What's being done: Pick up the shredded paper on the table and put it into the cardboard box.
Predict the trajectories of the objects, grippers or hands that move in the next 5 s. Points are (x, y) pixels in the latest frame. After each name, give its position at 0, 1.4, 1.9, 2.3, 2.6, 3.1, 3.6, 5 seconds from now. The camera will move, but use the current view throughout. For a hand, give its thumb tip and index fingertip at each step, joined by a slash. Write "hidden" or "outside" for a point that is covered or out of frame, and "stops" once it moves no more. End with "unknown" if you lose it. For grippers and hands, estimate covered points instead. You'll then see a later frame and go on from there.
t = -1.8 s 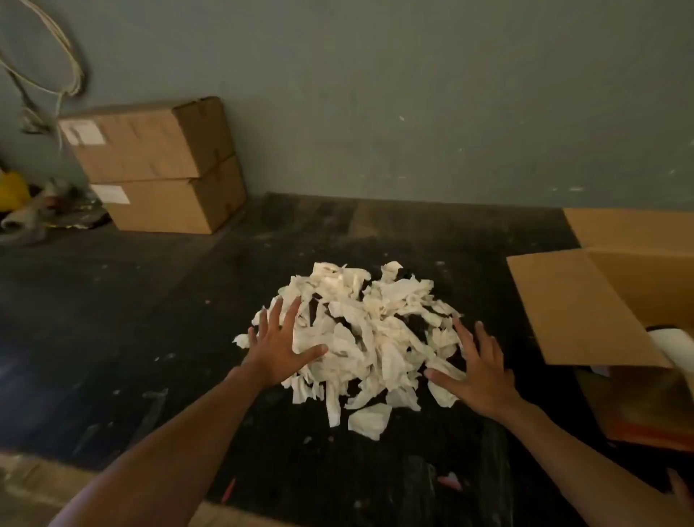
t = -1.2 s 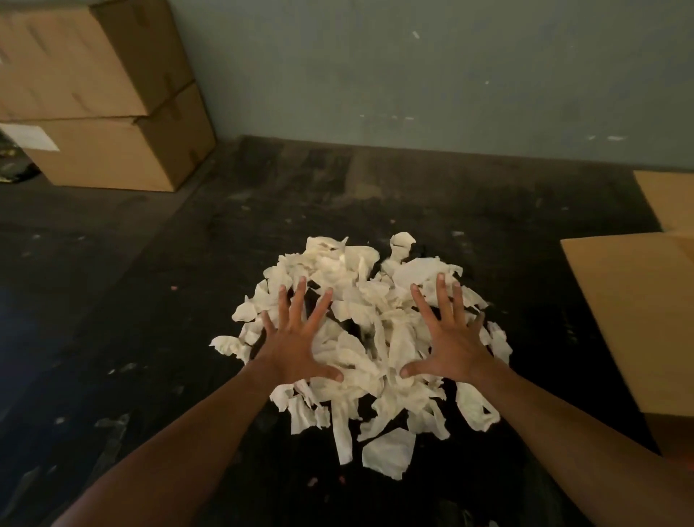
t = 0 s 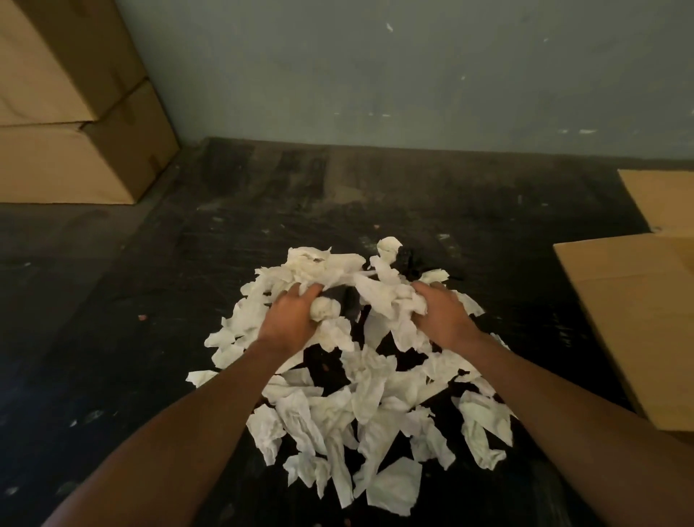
bunch of shredded paper: (374, 304) (561, 254) outside outside outside outside outside outside
left hand: (316, 319)/(321, 283) (467, 237)/(459, 190) outside outside outside outside outside/(690, 310) outside
right hand: (405, 315)/(407, 287) (661, 262)/(676, 248) outside outside outside outside outside outside

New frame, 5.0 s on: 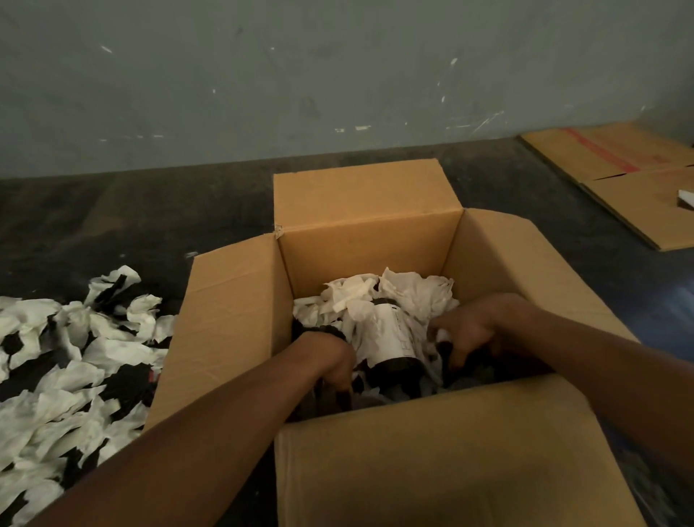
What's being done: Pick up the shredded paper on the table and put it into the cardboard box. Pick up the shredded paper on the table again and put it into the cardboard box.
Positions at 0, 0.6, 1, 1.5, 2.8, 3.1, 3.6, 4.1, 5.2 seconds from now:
bunch of shredded paper: (380, 315) (376, 315) (373, 308) (366, 303) (336, 340) stops
bunch of shredded paper: hidden hidden hidden hidden (32, 431) (32, 431) (32, 431) outside (21, 411)
left hand: (350, 394)/(339, 369) (365, 361)/(352, 304) (364, 389)/(355, 333) (337, 344)/(348, 295) (119, 355)/(131, 299) outside outside outside outside
right hand: (456, 370)/(431, 343) (428, 325)/(407, 279) (434, 355)/(411, 312) (422, 323)/(399, 287) (226, 312)/(242, 268) outside/(36, 369) outside/(53, 480) outside/(14, 395) outside/(21, 377)

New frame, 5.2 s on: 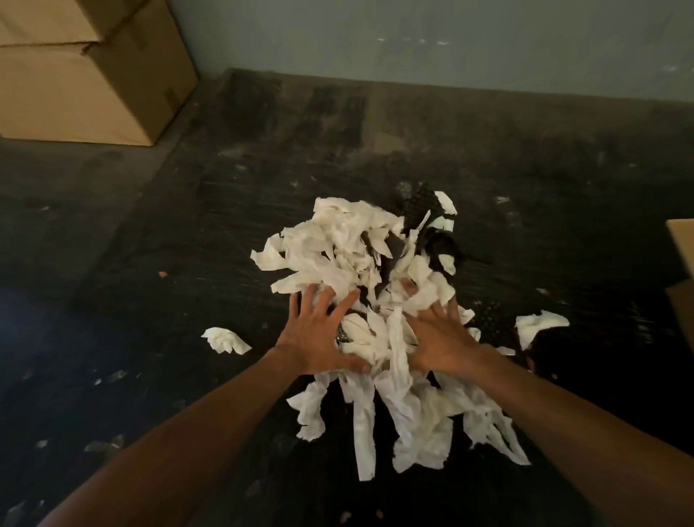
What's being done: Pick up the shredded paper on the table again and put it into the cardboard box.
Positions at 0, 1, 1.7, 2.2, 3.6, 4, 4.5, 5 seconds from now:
bunch of shredded paper: (377, 331) (395, 283) (668, 240) outside outside outside outside outside
left hand: (370, 366)/(356, 288) (342, 293)/(334, 269) (514, 209)/(501, 176) outside outside outside outside outside
right hand: (389, 364)/(387, 299) (440, 298)/(438, 268) outside outside outside outside outside outside

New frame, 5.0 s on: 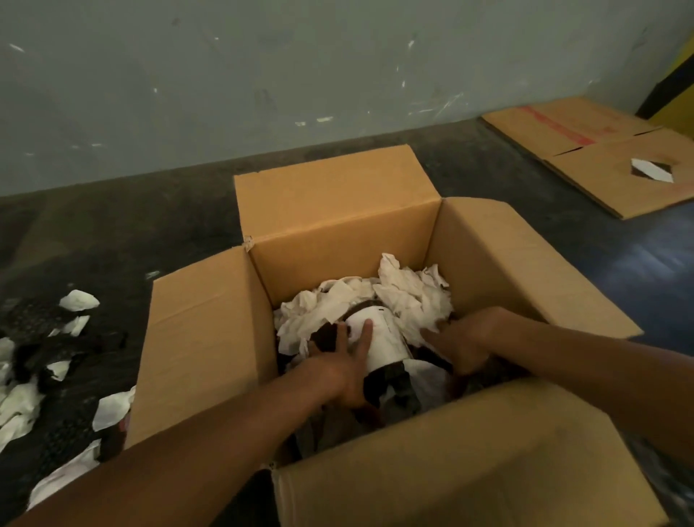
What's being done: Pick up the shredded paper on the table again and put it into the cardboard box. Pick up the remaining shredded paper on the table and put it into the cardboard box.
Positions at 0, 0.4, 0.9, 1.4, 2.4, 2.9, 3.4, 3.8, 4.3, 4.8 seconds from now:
bunch of shredded paper: (380, 315) (379, 314) (371, 329) stops
bunch of shredded paper: (22, 391) (22, 391) (22, 391) (22, 391) (48, 394) (63, 399) (115, 396) (105, 436) (105, 458) (79, 477)
left hand: (374, 406)/(370, 319) (360, 390)/(372, 319) (327, 314)/(323, 268) outside outside outside outside outside outside outside
right hand: (449, 380)/(421, 322) (441, 366)/(434, 345) (372, 293)/(381, 269) (19, 476)/(73, 390) outside/(56, 423) outside outside outside outside/(62, 391) outside

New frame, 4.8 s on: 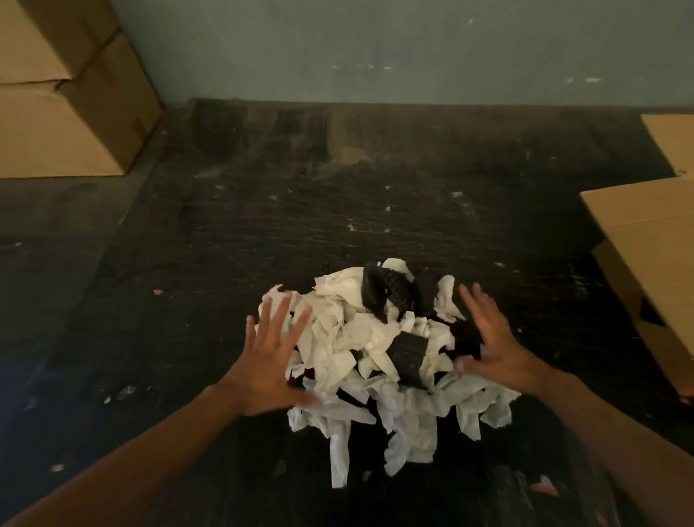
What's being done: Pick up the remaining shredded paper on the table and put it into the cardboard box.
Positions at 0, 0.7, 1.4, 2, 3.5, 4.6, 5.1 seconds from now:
bunch of shredded paper: (374, 342) (356, 308) (359, 311) (393, 256) outside (680, 280) outside
left hand: (325, 399)/(308, 305) (358, 375)/(361, 303) (327, 330)/(324, 296) (351, 268)/(341, 259) outside outside outside
right hand: (444, 361)/(460, 289) (382, 351)/(364, 290) (398, 324)/(387, 292) (455, 284)/(461, 240) outside outside outside

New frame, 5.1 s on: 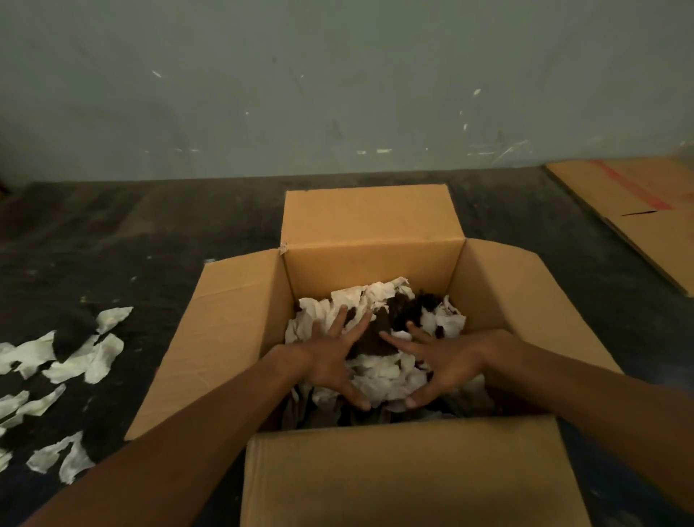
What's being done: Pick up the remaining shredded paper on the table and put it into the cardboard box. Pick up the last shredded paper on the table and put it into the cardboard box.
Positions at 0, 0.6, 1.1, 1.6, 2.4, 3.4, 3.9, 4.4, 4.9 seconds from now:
bunch of shredded paper: (380, 348) (377, 346) (381, 348) (383, 353) (366, 331) (366, 331) hidden hidden hidden
bunch of shredded paper: (54, 375) (54, 375) (54, 375) (54, 375) (54, 375) (54, 375) (35, 399) (59, 379) (65, 404)
left hand: (365, 406)/(369, 313) (378, 399)/(374, 341) (387, 368)/(371, 324) (377, 380)/(367, 318) (338, 333)/(330, 301) outside outside outside outside
right hand: (409, 405)/(384, 330) (406, 407)/(382, 359) (389, 357)/(391, 312) (411, 353)/(408, 315) (384, 315)/(396, 292) outside/(9, 461) (17, 460)/(43, 401) (65, 318)/(97, 298) outside/(14, 356)

